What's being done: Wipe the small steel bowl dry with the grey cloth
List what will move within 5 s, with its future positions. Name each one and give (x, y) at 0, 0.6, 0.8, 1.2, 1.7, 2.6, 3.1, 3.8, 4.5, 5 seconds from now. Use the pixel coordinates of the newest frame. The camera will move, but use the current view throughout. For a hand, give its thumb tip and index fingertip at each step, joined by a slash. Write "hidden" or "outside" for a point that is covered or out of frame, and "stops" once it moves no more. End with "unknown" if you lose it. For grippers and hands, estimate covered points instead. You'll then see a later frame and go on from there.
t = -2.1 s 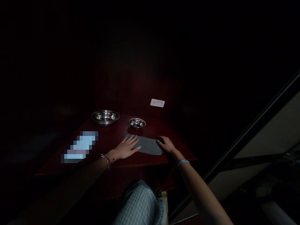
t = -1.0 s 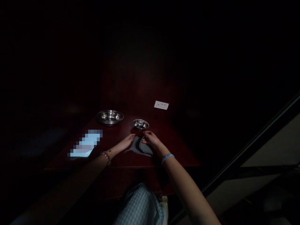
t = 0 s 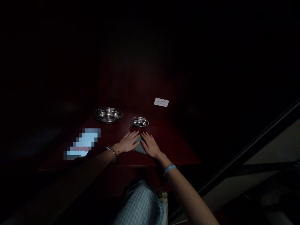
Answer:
grey cloth: (140, 146) (141, 145) (142, 145) (142, 146) (142, 148) (144, 150) (146, 149) (142, 146) (146, 124) (146, 124)
left hand: (139, 142)/(141, 135) (137, 139)/(140, 135) (138, 138)/(139, 134) (139, 139)/(141, 137) (138, 141)/(143, 140) (139, 145)/(139, 142) (136, 144)/(147, 143) (141, 147)/(143, 141) (142, 125)/(141, 125) (141, 121)/(135, 124)
right hand: (142, 141)/(140, 134) (147, 140)/(145, 135) (147, 141)/(147, 136) (146, 144)/(148, 138) (150, 146)/(145, 140) (147, 148)/(147, 142) (154, 151)/(147, 144) (146, 148)/(144, 139) (149, 126)/(147, 124) unknown

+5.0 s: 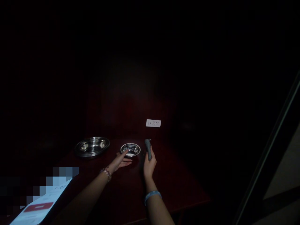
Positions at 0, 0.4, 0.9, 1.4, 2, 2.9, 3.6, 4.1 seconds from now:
grey cloth: (134, 153) (135, 152) (129, 158) (127, 163) (126, 156) (130, 156) (123, 160) (120, 161)
small steel bowl: (130, 150) (131, 151) (130, 154) (128, 152) (127, 154) (123, 152) stops
left hand: (130, 148)/(125, 153) (130, 152)/(126, 148) (124, 157)/(124, 147) (121, 154)/(123, 149) (119, 150)/(122, 147) (116, 149)/(116, 147) (114, 150)/(113, 147) (114, 150)/(116, 148)

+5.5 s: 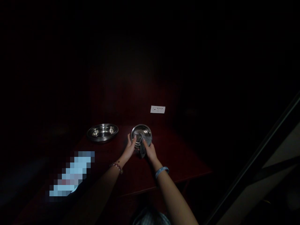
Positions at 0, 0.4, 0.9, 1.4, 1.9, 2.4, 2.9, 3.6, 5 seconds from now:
left hand: (137, 135)/(135, 133) (139, 140)/(137, 133) (142, 141)/(136, 130) (139, 139)/(139, 131) (134, 137)/(136, 136) (140, 142)/(136, 135) (137, 142)/(132, 133) (136, 140)/(135, 140) (137, 141)/(136, 139)

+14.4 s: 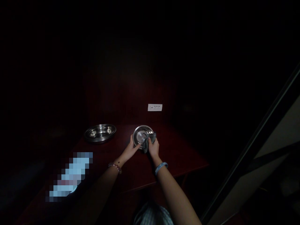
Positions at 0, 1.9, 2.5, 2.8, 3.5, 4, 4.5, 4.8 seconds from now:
small steel bowl: (143, 137) (140, 139) (138, 142) (140, 140) (139, 141) (139, 140) (139, 140) (141, 138)
left hand: (141, 142)/(136, 132) (137, 141)/(134, 133) (134, 140)/(135, 138) (135, 139)/(135, 135) (133, 139)/(135, 135) (134, 137)/(136, 136) (136, 139)/(136, 136) (137, 140)/(135, 133)
right hand: (149, 137)/(149, 135) (146, 139)/(146, 136) (145, 139)/(144, 139) (146, 138)/(145, 139) stops

